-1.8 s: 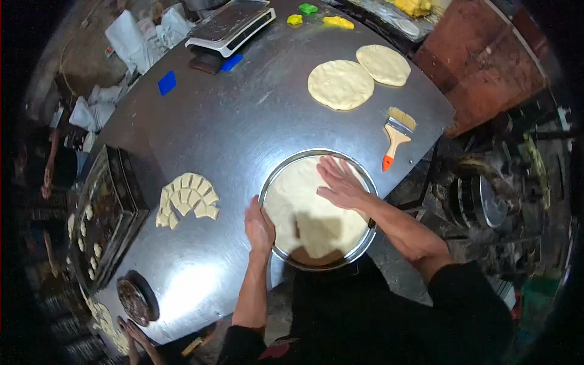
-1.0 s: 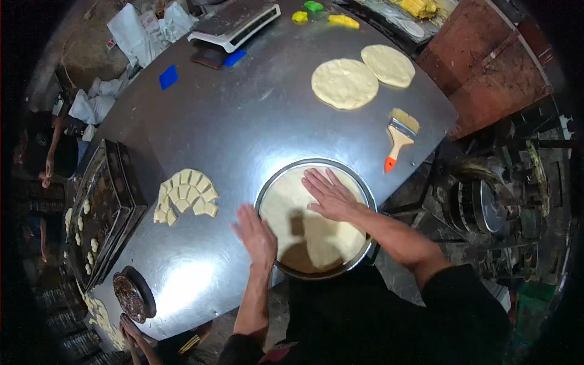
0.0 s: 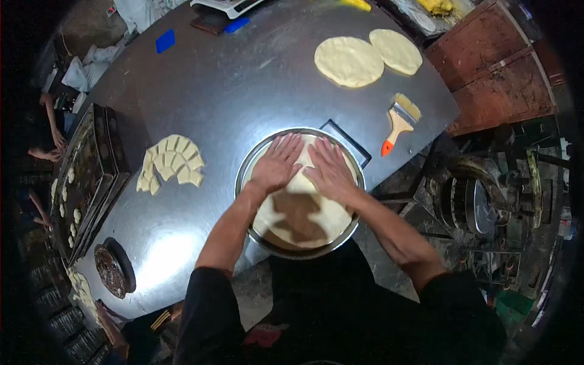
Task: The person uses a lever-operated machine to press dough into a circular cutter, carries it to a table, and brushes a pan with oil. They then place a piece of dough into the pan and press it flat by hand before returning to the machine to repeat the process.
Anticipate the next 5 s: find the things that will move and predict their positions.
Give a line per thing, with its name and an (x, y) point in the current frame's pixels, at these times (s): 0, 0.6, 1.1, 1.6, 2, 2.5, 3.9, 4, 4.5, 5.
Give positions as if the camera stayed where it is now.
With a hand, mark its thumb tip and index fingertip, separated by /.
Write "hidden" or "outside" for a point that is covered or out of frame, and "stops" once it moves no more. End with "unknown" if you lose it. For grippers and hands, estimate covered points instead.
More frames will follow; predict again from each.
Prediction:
round metal pan with handle: (300, 193) (308, 199) (322, 203) (328, 197) (323, 194) (323, 185) (342, 183) (340, 185) (302, 205) (354, 241)
large round sheet of dough: (300, 193) (307, 198) (322, 202) (326, 196) (322, 191) (322, 183) (339, 182) (340, 184) (300, 203) (351, 239)
left hand: (300, 164)/(301, 142) (303, 177)/(296, 152) (315, 179)/(314, 156) (319, 174)/(317, 149) (349, 208)/(350, 180) (269, 160)/(265, 145) (275, 171)/(271, 154) (272, 176)/(269, 160) (254, 240)/(246, 227) (307, 280)/(313, 266)
right hand: (307, 177)/(315, 148) (327, 183)/(333, 157) (316, 176)/(321, 153) (330, 173)/(335, 148) (369, 172)/(376, 152) (281, 218)/(274, 192) (315, 180)/(315, 151) (295, 209)/(291, 179) (317, 208)/(323, 184) (392, 256)/(386, 253)

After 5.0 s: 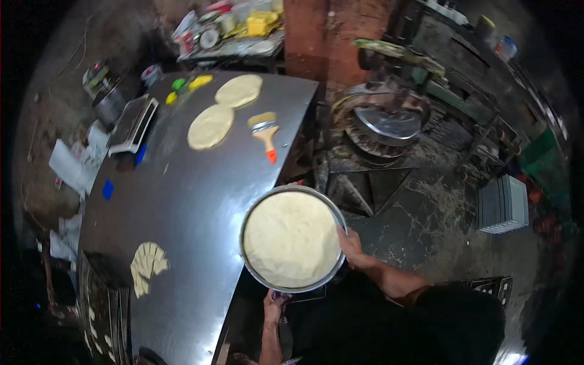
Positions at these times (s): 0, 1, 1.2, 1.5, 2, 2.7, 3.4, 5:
round metal pan with handle: (293, 239) (378, 143) (380, 143) (380, 143) (380, 143) (380, 143) (380, 143) (382, 138)
long metal press lever: (402, 18) (402, 18) (409, 3) (431, 12) (413, 142) (414, 139) (409, 133) (385, 26)
left hand: (284, 295)/(280, 281) (370, 156)/(368, 158) (376, 64)/(377, 56) (402, 39)/(397, 35) (443, 228)/(441, 226) (420, 71)/(421, 65) (431, 211)/(430, 208) (428, 4)/outside
right hand: (339, 226)/(337, 229) (429, 26)/(423, 8) outside outside (426, 249)/(434, 243) (437, 245)/(446, 234) (427, 237)/(433, 231) (396, 169)/(379, 170)

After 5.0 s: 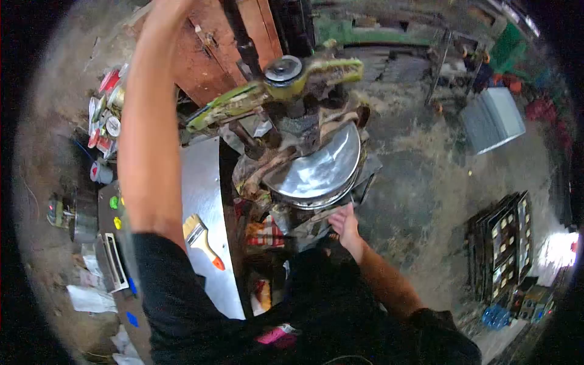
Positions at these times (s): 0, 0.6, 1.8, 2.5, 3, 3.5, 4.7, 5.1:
round metal pan with handle: (315, 190) (368, 235) outside hidden hidden hidden hidden hidden
large round sheet of dough: hidden (358, 234) (431, 360) hidden hidden hidden hidden hidden
long metal press lever: (237, 27) outside hidden hidden hidden hidden hidden hidden
left hand: outside (311, 214)/(324, 216) (477, 297)/(465, 308) outside unknown
right hand: (352, 200)/(333, 207) (411, 251)/(393, 262) outside unknown

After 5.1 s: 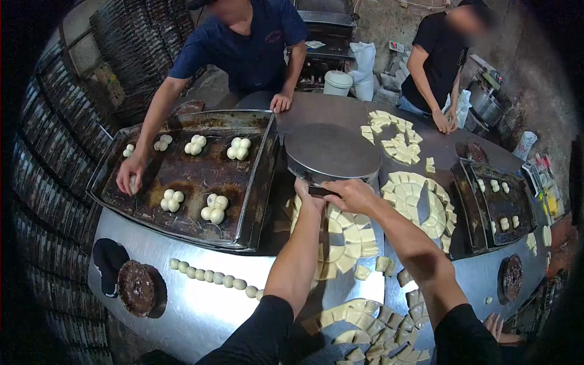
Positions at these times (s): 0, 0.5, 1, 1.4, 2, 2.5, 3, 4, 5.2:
round metal pan with handle: (332, 151) (329, 149) (330, 147) (317, 119) (314, 126) (320, 119) (327, 114) (406, 114) hidden
large round sheet of dough: hidden hidden hidden (323, 142) (315, 152) (324, 147) (331, 146) stops
left hand: (301, 167)/(312, 159) (337, 179)/(334, 168) (347, 166)/(346, 152) (334, 157)/(333, 153) (359, 127)/(363, 124) (373, 134)/(374, 131) (390, 212)/(391, 201) (285, 334)/(285, 325) outside
right hand: (328, 199)/(323, 185) (329, 191)/(323, 178) (337, 183)/(334, 173) (347, 130)/(349, 117) (338, 143)/(342, 129) (349, 139)/(353, 132) (359, 125)/(361, 116) (431, 109)/(438, 105) unknown

